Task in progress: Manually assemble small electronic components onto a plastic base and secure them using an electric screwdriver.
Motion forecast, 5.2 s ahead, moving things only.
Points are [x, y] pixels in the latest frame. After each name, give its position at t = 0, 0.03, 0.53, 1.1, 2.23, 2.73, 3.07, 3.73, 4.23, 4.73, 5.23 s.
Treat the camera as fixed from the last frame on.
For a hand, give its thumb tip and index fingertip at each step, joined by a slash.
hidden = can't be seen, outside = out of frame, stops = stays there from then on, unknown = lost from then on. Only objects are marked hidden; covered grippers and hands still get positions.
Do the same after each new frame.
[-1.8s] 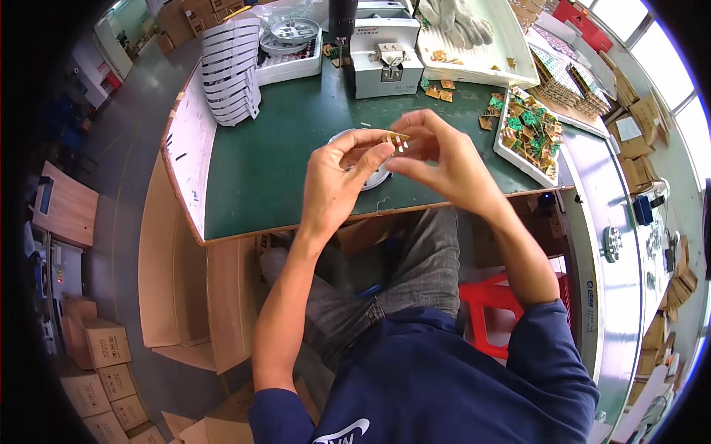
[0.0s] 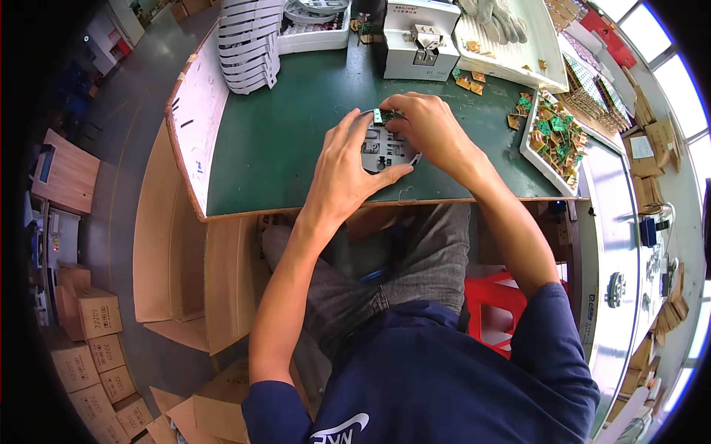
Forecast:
round gray plastic base: [389, 144] [389, 144] [385, 144] [389, 143] [390, 140] [390, 141] [391, 141] [388, 139] [376, 138] [584, 135] [597, 225]
black electric screwdriver: hidden hidden hidden [418, 9] [413, 34] [410, 40] [404, 42] [422, 5] outside stops
round gray plastic base: hidden hidden hidden hidden hidden hidden hidden hidden [254, 3] outside [364, 139]
left hand: [405, 169]/[367, 116] [405, 169]/[367, 116] [404, 170]/[369, 122] [407, 170]/[371, 122] [411, 170]/[372, 120] [413, 172]/[370, 120] [413, 171]/[370, 121] [344, 63]/[305, 33] [284, 2]/[258, 6] [261, 4]/outside [365, 173]/[363, 103]
right hand: [392, 124]/[385, 102] [392, 123]/[384, 101] [400, 131]/[391, 111] outside [386, 3]/outside [383, 5]/outside [370, 17]/[382, 31] outside [376, 174]/[382, 118] [600, 152]/[591, 138] [609, 208]/[618, 206]

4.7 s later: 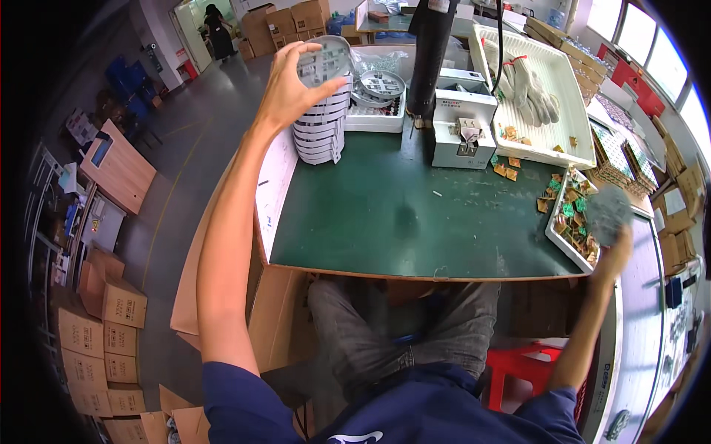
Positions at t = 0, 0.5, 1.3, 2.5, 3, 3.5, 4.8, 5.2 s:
round gray plastic base: [608, 214] [622, 299] [593, 384] stops
round gray plastic base: [323, 62] [416, 218] [376, 204] outside hidden hidden hidden hidden
round gray plastic base: hidden hidden hidden hidden hidden [327, 74] [399, 223] [395, 225]
small green circuit board: hidden hidden hidden hidden [490, 182] [486, 194] [450, 213] [440, 203]
left hand: [340, 83]/[315, 48] [414, 247]/[418, 187] [332, 186]/[391, 178] outside/[185, 442] [136, 332]/[131, 311] [352, 82]/[329, 81] [412, 251]/[389, 184] [406, 255]/[382, 186]
right hand: [625, 227]/[618, 214] [637, 279]/[646, 277] [526, 195]/[530, 188] [517, 182]/[516, 166] [500, 190]/[496, 174] [490, 204]/[489, 186] [451, 225]/[463, 212] [454, 218]/[454, 201]

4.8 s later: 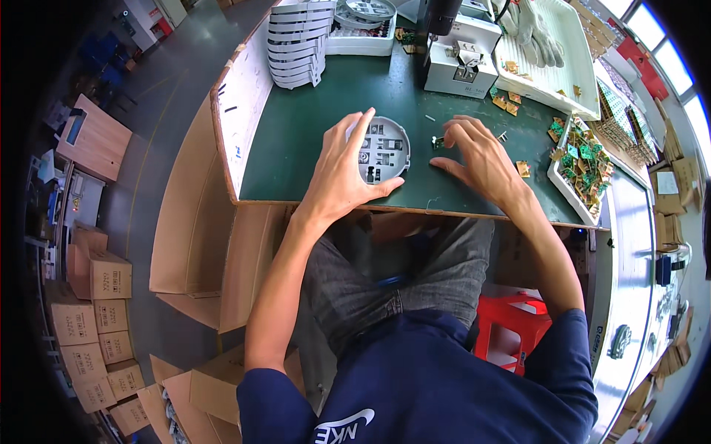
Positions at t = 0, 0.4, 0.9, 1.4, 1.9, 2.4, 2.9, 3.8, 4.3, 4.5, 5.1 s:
round gray plastic base: [380, 151] [376, 152] [313, 136] [317, 139] [337, 138] [347, 136] [174, 345] hidden hidden hidden hidden
round gray plastic base: hidden hidden hidden hidden hidden hidden hidden outside outside [294, 13] [352, 104]
small green circuit board: [439, 142] [427, 131] [416, 131] [420, 129] [454, 122] [436, 146] [447, 150] [444, 156] [438, 155] [442, 155] [449, 145]
left hand: [396, 184]/[369, 108] [389, 188]/[360, 106] [255, 130]/[329, 107] [257, 134]/[326, 110] [282, 128]/[345, 110] [298, 124]/[354, 111] [162, 366]/[160, 329] [311, 1]/outside outside outside [330, 94]/[369, 87]
right hand: [440, 155]/[453, 141] [443, 149]/[442, 129] [420, 143]/[420, 126] [422, 136]/[421, 120] [455, 128]/[451, 116] [438, 153]/[437, 134] [456, 154]/[448, 135] [447, 163]/[448, 142] [441, 164]/[442, 144] [442, 164]/[445, 143] [451, 153]/[452, 130]

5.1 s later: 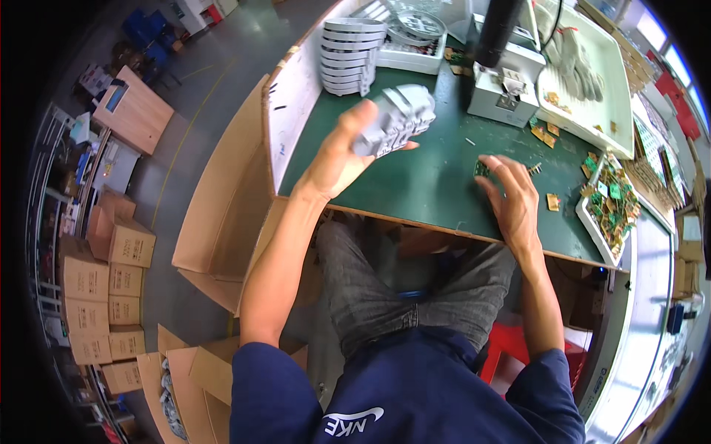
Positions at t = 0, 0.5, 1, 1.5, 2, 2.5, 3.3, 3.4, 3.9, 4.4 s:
round gray plastic base: [394, 120] [450, 175] [450, 175] [445, 176] [447, 174] [444, 174] [443, 188] stops
small green circuit board: [482, 169] [510, 166] [482, 158] [443, 149] [447, 149] [442, 149] [452, 143] [453, 144] [452, 155] [449, 157]
left hand: [375, 109]/[412, 105] [474, 190]/[472, 152] [460, 184]/[460, 153] [461, 209]/[431, 143] [461, 207]/[438, 146] [462, 207]/[434, 148] [453, 168]/[443, 153] [454, 166]/[446, 156] [446, 168]/[444, 159] [443, 173]/[436, 157]
right hand: [483, 177]/[487, 155] [510, 177]/[503, 153] [485, 171]/[478, 153] [449, 157]/[450, 142] [458, 164]/[457, 140] [456, 159]/[455, 150] [466, 151]/[469, 145] [465, 154]/[463, 142] [457, 169]/[453, 143] [454, 169]/[450, 144]

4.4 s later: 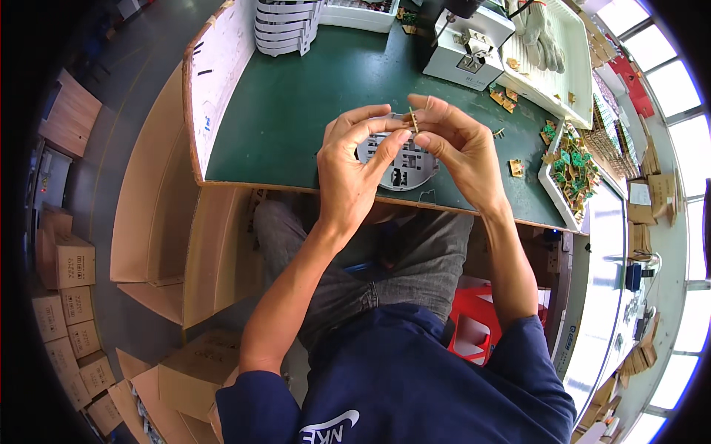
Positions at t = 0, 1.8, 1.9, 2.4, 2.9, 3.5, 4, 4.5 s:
black electric screwdriver: [463, 7] [465, 4] [467, 4] [510, 16] [503, 43] [466, 49] [454, 48] [480, 6]
round gray plastic base: [402, 157] [404, 154] [405, 155] [413, 146] [412, 146] [416, 145] [415, 143] [421, 143]
left hand: [404, 140]/[396, 120] [418, 187]/[392, 121] [417, 186]/[390, 121] [425, 178]/[393, 117] [424, 178]/[394, 115] [431, 180]/[395, 116] [426, 175]/[396, 114] [368, 3]/outside
right hand: [417, 135]/[411, 106] outside outside outside [490, 0]/outside [430, 30]/[432, 18] [418, 28]/[419, 16] outside

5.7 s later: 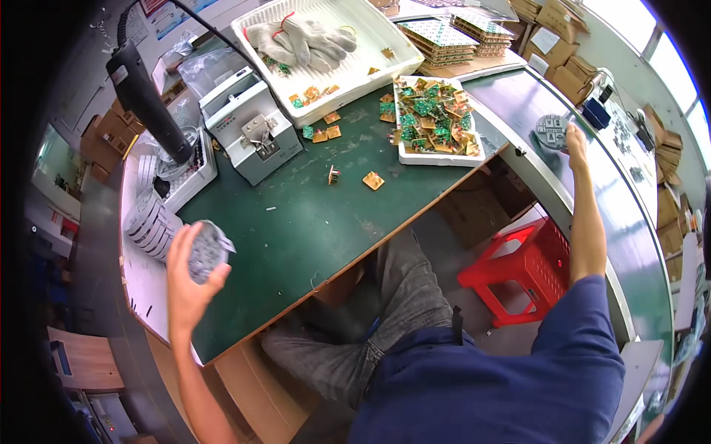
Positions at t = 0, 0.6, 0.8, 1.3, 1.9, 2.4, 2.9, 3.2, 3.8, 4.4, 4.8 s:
round gray plastic base: [552, 133] [572, 170] [572, 170] [572, 170] [572, 170] [572, 170] [572, 170] [572, 170] [572, 170] hidden hidden
round gray plastic base: [207, 252] [233, 265] stops
small white plastic tray: [437, 120] [434, 119] [435, 120] [411, 110] [386, 106] [433, 87] [382, 46] [397, 13] [326, 16] [322, 26] [318, 23]
pile of small circuit boards: [434, 117] [432, 115] [431, 115] [400, 104] [348, 133] [368, 131] [362, 135] stops
left hand: [217, 268]/[192, 226] [420, 196]/[379, 145] [442, 158]/[395, 129] [416, 154]/[366, 134] [405, 153]/[358, 124] [403, 155]/[360, 127] [405, 157]/[367, 126] [399, 178]/[358, 146] unknown
right hand: [564, 121]/[561, 123] [464, 125]/[473, 139] [462, 124]/[469, 129] [421, 92]/[430, 84] [364, 87]/[379, 62] [438, 66]/[435, 49] [442, 57]/[426, 17] [439, 27]/[443, 4] [356, 21]/[349, 3] [355, 20]/[348, 14] [360, 15]/[361, 6]

